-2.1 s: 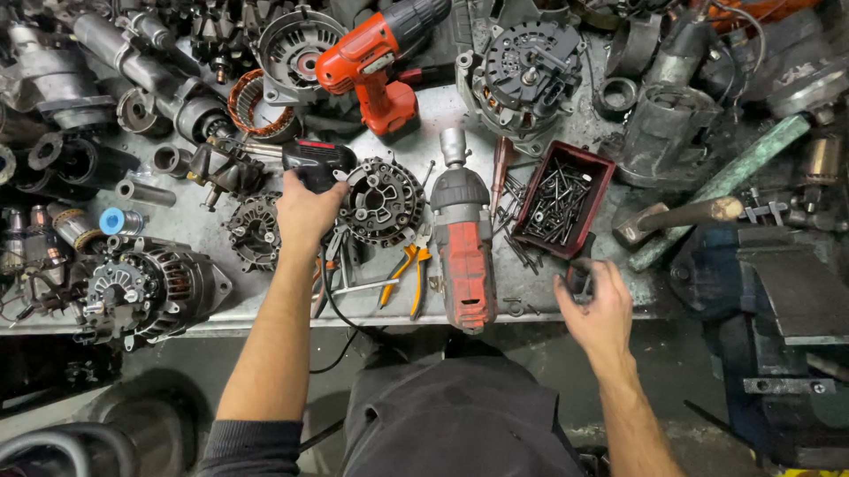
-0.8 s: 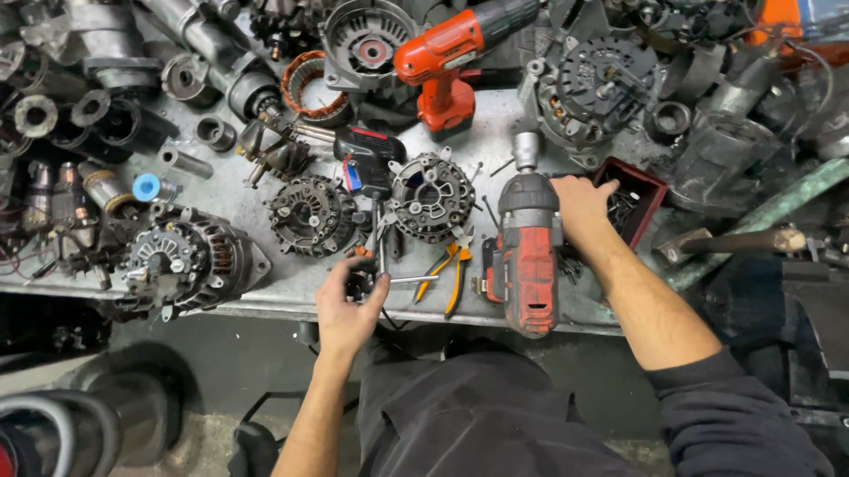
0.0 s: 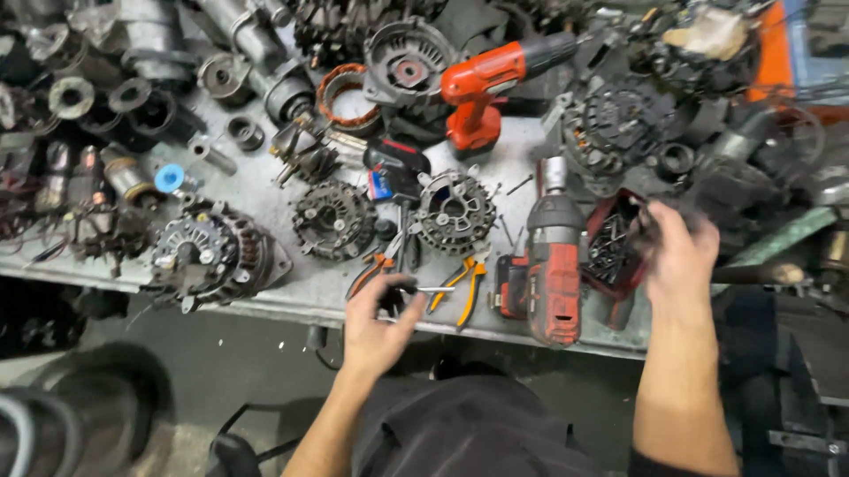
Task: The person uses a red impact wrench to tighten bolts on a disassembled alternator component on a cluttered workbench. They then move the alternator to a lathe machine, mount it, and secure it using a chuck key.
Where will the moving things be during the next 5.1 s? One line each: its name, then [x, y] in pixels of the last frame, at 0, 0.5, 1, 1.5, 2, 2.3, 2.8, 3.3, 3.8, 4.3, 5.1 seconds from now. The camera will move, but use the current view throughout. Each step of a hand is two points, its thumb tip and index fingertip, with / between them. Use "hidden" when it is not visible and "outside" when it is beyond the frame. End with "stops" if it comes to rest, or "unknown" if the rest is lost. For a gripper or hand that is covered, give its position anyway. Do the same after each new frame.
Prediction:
assembled alternator: [212, 257] [212, 257] [212, 257] [212, 257] [200, 283] [220, 277] [216, 272] [213, 273] [217, 265] [220, 270] [235, 269]
small silver screw: hidden [684, 320] [571, 311] [444, 320] hidden hidden hidden hidden hidden hidden hidden
left hand: [421, 298]/[412, 283] [667, 346]/[683, 301] [574, 327]/[580, 321] [423, 339]/[432, 317] [227, 331]/[192, 286] [251, 324]/[216, 256] [256, 321]/[227, 253] [251, 317]/[218, 260] [270, 319]/[227, 285] [267, 317]/[228, 290] [235, 295]/[234, 279]
right hand: [658, 207]/[657, 208] [693, 316]/[677, 291] [635, 327]/[624, 307] [458, 319]/[451, 304] [278, 292]/[270, 277] [233, 287]/[233, 271] [220, 299]/[224, 282] [222, 292]/[218, 276] [226, 285]/[215, 271] [222, 287]/[206, 273] [409, 332]/[416, 320]

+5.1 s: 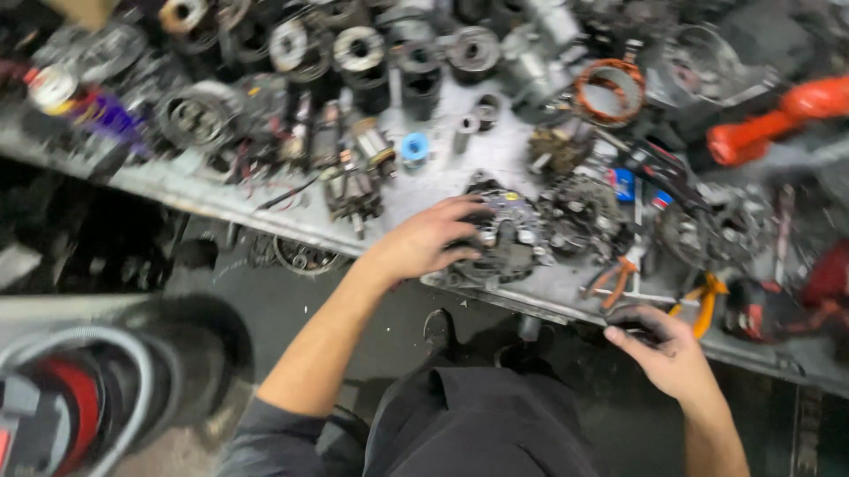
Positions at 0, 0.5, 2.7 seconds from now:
orange cordless drill: [789, 117] [789, 117] [723, 350]
left hand: [473, 262]/[475, 245] [478, 266]/[481, 249] [530, 291]/[505, 214]
right hand: [612, 335]/[614, 324] [625, 360]/[628, 349] [784, 318]/[781, 281]

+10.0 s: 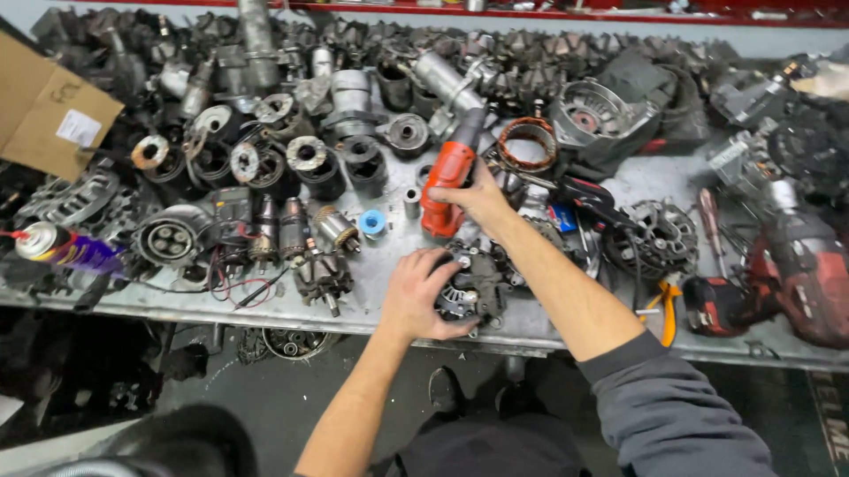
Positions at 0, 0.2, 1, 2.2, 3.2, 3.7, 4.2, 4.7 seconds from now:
orange cordless drill: [450, 175] [449, 175] [454, 147] stops
assembled alternator: [467, 285] [468, 289] [460, 289] [445, 255] stops
left hand: [471, 318]/[457, 264] [467, 318]/[457, 263] [439, 309]/[433, 258] [611, 419]/[599, 398] [626, 415]/[612, 396] [626, 416]/[612, 398] [626, 414]/[611, 395] [619, 415]/[605, 397]
right hand: [434, 193]/[451, 156] [430, 193]/[454, 157] [604, 430]/[589, 415] [769, 344]/[752, 336] [783, 282]/[777, 272] [818, 284]/[815, 258] [759, 295]/[760, 264] [758, 281]/[769, 270]

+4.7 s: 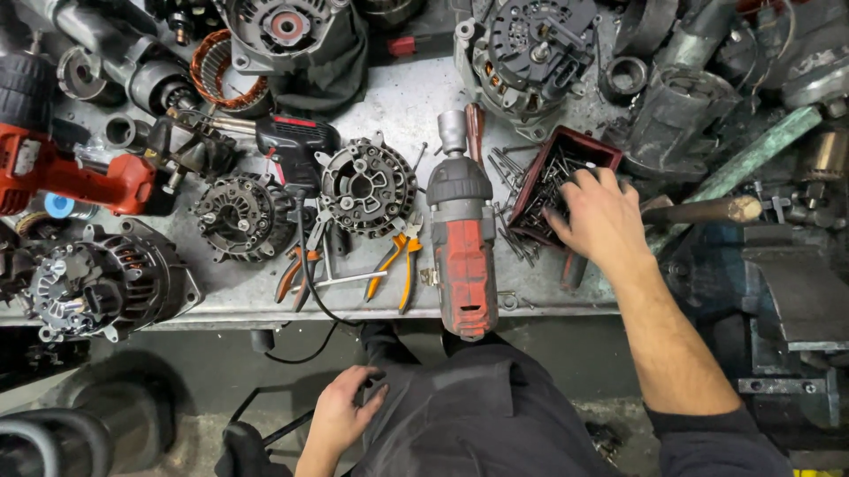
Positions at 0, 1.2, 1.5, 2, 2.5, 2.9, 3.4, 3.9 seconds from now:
right hand: [550, 217]/[571, 198] [555, 203]/[555, 180] [543, 209]/[549, 182] [555, 210]/[570, 184] [555, 219]/[559, 200] [566, 214]/[565, 191] [560, 211]/[566, 194] [562, 232]/[563, 208]

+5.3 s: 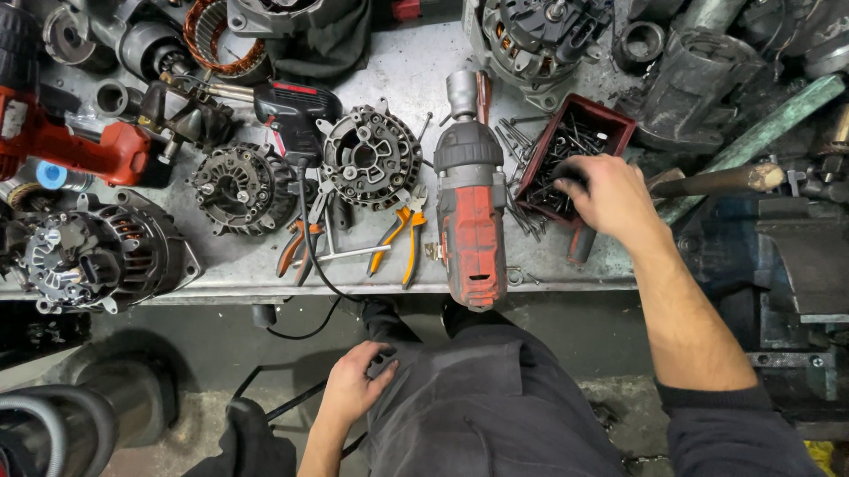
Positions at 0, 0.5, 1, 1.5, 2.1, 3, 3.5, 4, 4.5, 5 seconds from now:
small silver screw: hidden hidden hidden hidden hidden hidden hidden hidden [366, 408] [244, 406]
left hand: [395, 366]/[387, 350] [395, 365]/[387, 350] [395, 366]/[388, 349] [395, 366]/[387, 349] [398, 365]/[389, 347] [398, 365]/[392, 348] [398, 365]/[391, 348] [397, 370]/[387, 352] [352, 425]/[348, 403] [245, 410]/[244, 381]
right hand: [560, 185]/[560, 173] [563, 188]/[566, 174] [575, 190]/[579, 172] [584, 180]/[591, 162] [574, 194]/[578, 178] [563, 200]/[568, 181] [561, 204]/[549, 192] [570, 254]/[570, 240] [375, 418]/[388, 411] [247, 411]/[234, 392]

